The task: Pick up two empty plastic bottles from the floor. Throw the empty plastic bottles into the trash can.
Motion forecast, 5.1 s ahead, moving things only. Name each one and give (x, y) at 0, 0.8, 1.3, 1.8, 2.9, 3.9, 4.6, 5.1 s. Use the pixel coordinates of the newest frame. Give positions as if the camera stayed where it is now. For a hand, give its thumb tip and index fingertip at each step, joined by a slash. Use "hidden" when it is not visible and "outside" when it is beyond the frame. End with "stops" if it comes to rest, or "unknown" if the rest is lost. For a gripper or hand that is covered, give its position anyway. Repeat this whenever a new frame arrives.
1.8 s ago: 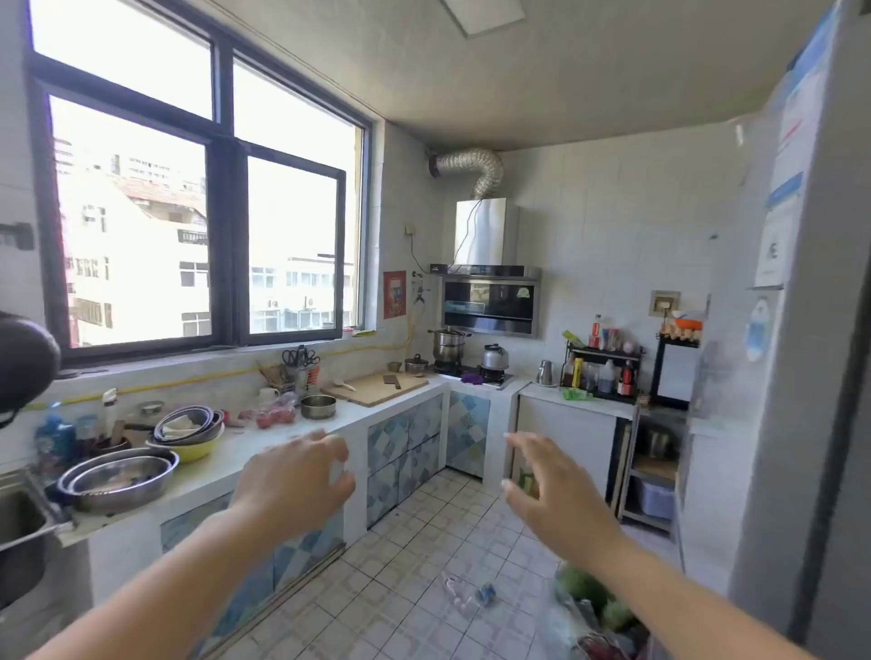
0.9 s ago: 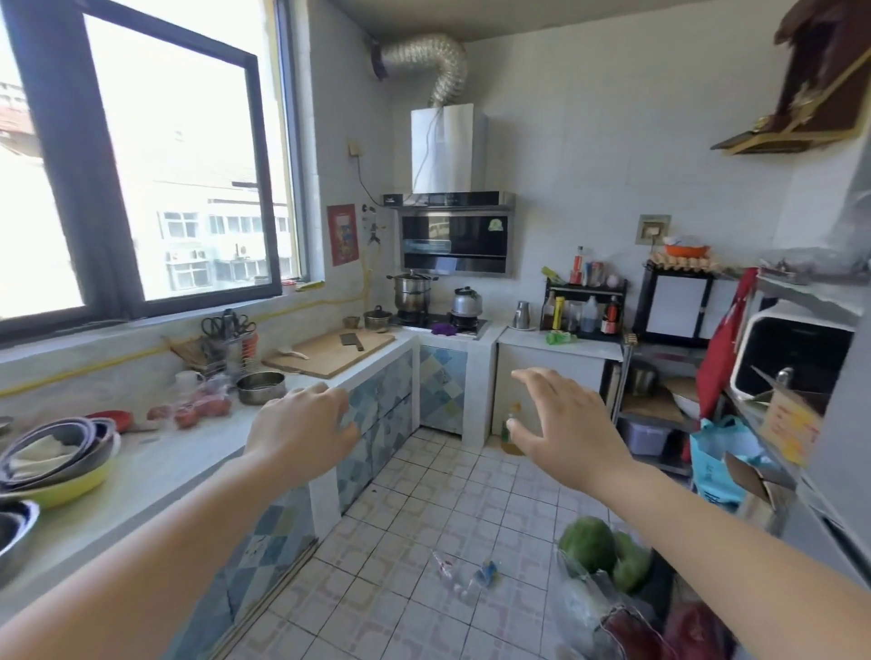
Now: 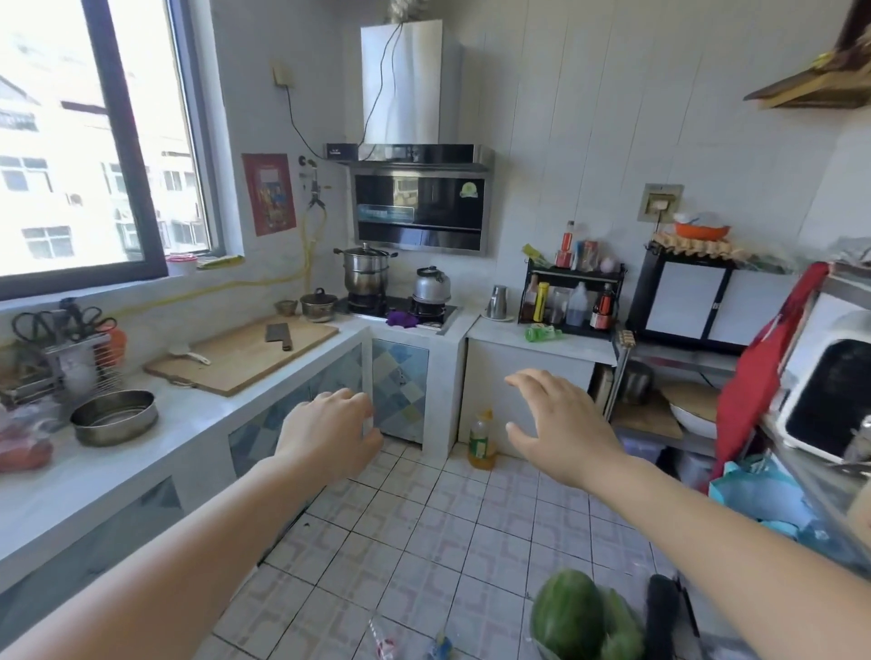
clear plastic bottle with red and white label: (382, 642) (382, 642) (382, 642) (382, 642) (381, 643) (378, 594) (321, 429) (219, 414)
clear plastic bottle with blue lemon label: (441, 649) (441, 649) (441, 649) (441, 649) (433, 655) (429, 584) (357, 417) (267, 382)
left hand: (383, 418)/(375, 400) (404, 375)/(400, 372) (402, 408)/(396, 409) (398, 482)/(391, 485) (396, 618)/(367, 612) (387, 573)/(369, 567) (327, 414)/(312, 408) (236, 392)/(195, 393)
right hand: (507, 416)/(504, 371) (466, 382)/(466, 365) (456, 412)/(455, 401) (444, 496)/(445, 489) (427, 632)/(451, 623) (422, 576)/(434, 551) (354, 413)/(363, 386) (270, 381)/(270, 349)

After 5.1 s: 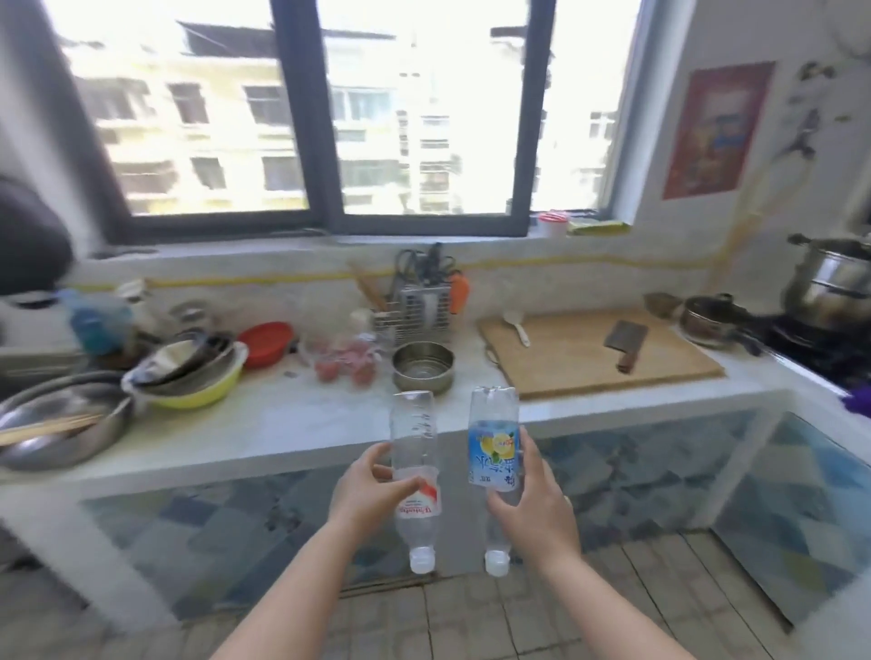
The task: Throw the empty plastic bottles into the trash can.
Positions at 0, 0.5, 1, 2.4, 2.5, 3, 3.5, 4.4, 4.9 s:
clear plastic bottle with red and white label: (415, 476) outside outside outside outside outside outside outside outside
clear plastic bottle with blue lemon label: (494, 472) (136, 536) outside outside outside outside outside outside outside
left hand: (425, 477)/(394, 439) outside unknown
right hand: (487, 485)/(520, 427) (107, 576)/(140, 471) outside outside outside outside outside outside outside

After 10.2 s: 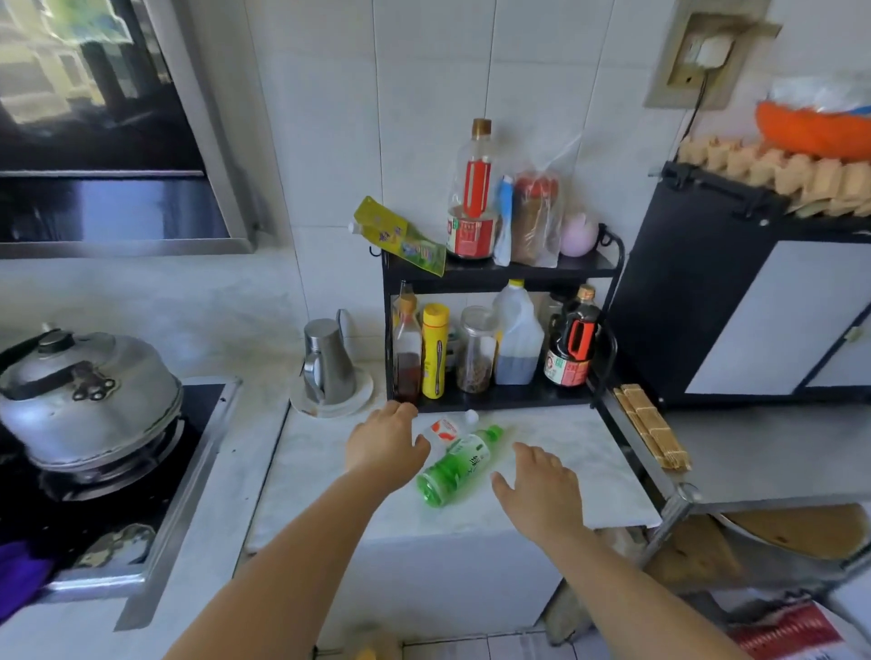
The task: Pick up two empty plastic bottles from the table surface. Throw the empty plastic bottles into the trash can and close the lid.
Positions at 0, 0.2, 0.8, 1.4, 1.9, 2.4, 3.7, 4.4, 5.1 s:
clear plastic bottle with white and orange-red label: (442, 434) (442, 434) (438, 429) (400, 426) (117, 540) hidden hidden hidden hidden
green plastic bottle: (457, 465) (457, 465) (458, 458) (444, 439) (247, 466) hidden hidden hidden hidden
left hand: (423, 426)/(415, 405) (419, 423)/(412, 407) (431, 443)/(415, 425) (411, 444)/(376, 431) (162, 573)/(62, 592) unknown
right hand: (496, 467)/(516, 442) (472, 459)/(493, 443) (444, 452)/(475, 463) (439, 448)/(458, 428) (250, 504)/(260, 435) unknown

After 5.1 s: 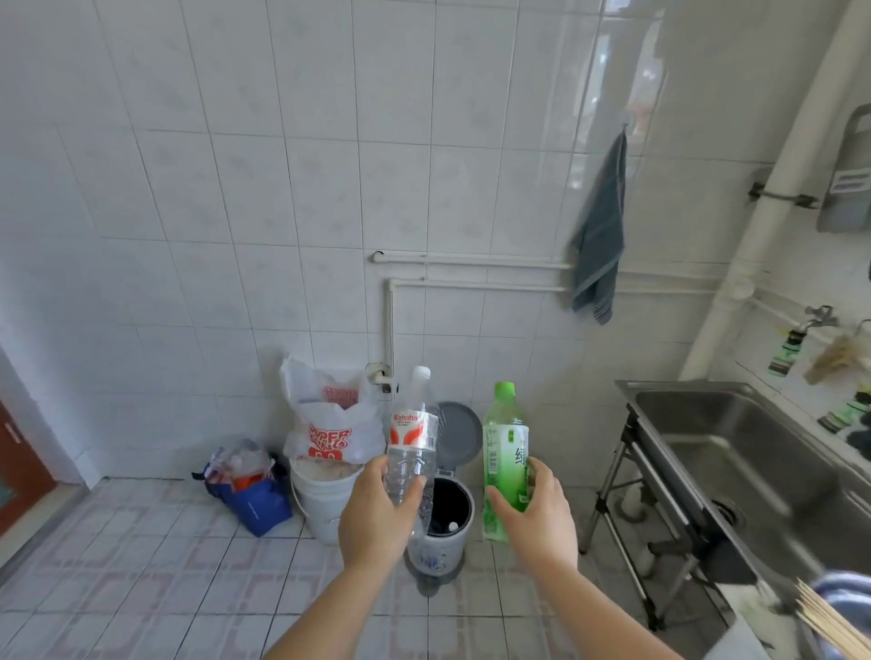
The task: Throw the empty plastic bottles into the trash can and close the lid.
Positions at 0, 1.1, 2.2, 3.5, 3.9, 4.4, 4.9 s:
clear plastic bottle with white and orange-red label: (411, 448) (411, 374) (427, 493) (429, 462) (429, 462) (429, 462) hidden
green plastic bottle: (505, 463) (447, 381) (451, 492) (446, 471) (446, 471) (446, 471) hidden
gray shell-pattern trash can lid: (453, 433) (453, 433) (453, 433) (453, 433) (446, 432) (450, 442) (441, 483)
left hand: (422, 471)/(391, 452) (413, 377)/(403, 376) (430, 489)/(421, 497) (426, 422)/(422, 414) (426, 430)/(423, 420) (433, 444)/(428, 428) (424, 489)/(423, 464)
right hand: (490, 485)/(526, 456) (438, 391)/(460, 381) (448, 495)/(457, 500) (452, 408)/(456, 394) (453, 412)/(458, 397) (455, 445)/(457, 420) (450, 482)/(453, 462)

